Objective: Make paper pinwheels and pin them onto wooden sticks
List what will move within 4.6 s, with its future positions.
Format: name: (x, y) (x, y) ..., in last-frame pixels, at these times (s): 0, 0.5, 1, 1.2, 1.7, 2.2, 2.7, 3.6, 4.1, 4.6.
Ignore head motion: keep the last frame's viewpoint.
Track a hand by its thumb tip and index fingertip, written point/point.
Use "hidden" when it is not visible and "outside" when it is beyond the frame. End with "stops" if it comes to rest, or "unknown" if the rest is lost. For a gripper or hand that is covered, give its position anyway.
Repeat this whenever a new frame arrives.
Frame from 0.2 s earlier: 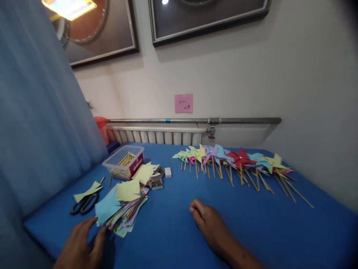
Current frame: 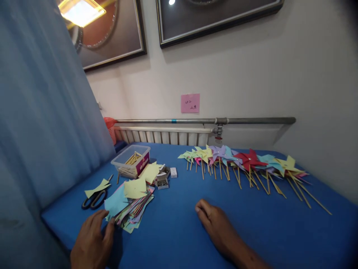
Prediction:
pale yellow paper square: (135, 188) (135, 188) (135, 188) (135, 188) (135, 188) (138, 188) (140, 178) (199, 183) (203, 186) (204, 195)
light blue paper square: (116, 201) (120, 198) (120, 195) (119, 196) (119, 198) (117, 204) (114, 210) stops
left hand: (113, 218)/(109, 211) (122, 210)/(117, 202) (123, 206)/(121, 201) (121, 206)/(119, 201) (120, 202)/(119, 196) (129, 197)/(134, 191) (133, 183)/(134, 182) (189, 185)/(192, 190) (202, 195)/(204, 203) (191, 182)/(192, 185)
right hand: (197, 207)/(200, 217) (197, 207)/(199, 216) (197, 207)/(199, 217) (197, 207)/(199, 216) (197, 207)/(199, 216) (197, 207)/(199, 217) (197, 207)/(199, 216) (204, 190)/(202, 192) (209, 189)/(203, 190) (211, 188)/(207, 190)

